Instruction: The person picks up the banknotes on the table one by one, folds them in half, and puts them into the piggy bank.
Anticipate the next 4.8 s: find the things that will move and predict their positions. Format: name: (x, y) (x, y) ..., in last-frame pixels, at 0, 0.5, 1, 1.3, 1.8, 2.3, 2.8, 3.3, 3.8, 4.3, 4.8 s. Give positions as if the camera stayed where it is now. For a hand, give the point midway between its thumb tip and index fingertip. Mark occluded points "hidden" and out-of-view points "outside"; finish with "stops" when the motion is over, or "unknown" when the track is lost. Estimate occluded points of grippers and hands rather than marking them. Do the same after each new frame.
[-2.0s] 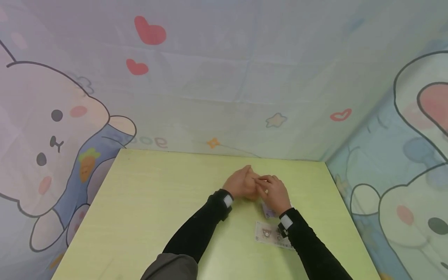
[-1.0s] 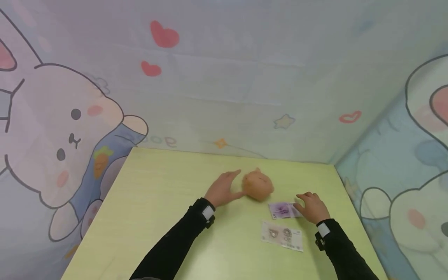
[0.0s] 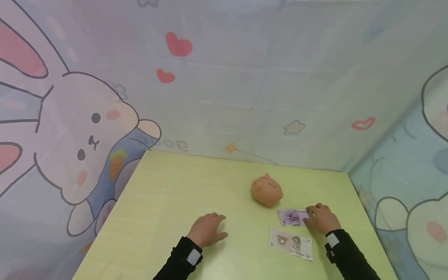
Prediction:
purple banknote: (294, 217) (296, 215) (297, 215) (297, 217) (297, 203) (289, 198) (258, 201) (246, 202) (246, 199) (245, 196) (249, 195)
left hand: (232, 219) (231, 223) (232, 223) (232, 224) (232, 223) (234, 219) (236, 200) (234, 196) stops
right hand: (305, 210) (306, 211) (305, 208) (304, 208) (306, 200) (296, 196) (275, 197) (266, 198) (266, 194) (266, 192) (267, 188)

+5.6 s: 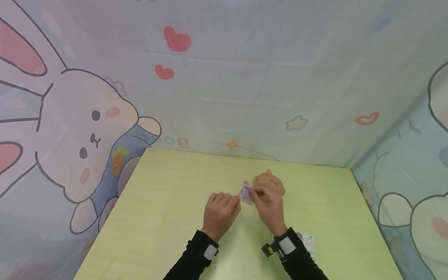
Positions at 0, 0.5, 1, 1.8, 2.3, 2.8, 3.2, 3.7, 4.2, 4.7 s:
left hand: (242, 195) (247, 193) (247, 192) (247, 186) (252, 186) (249, 190) (249, 189) (245, 187) stops

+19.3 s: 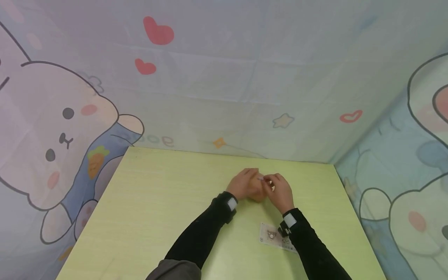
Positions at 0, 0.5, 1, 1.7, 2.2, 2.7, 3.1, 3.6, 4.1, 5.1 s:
right hand: (266, 177) (264, 181) (267, 180) (277, 206) (272, 216) (287, 223) (289, 228) (288, 228) (288, 223) (290, 220)

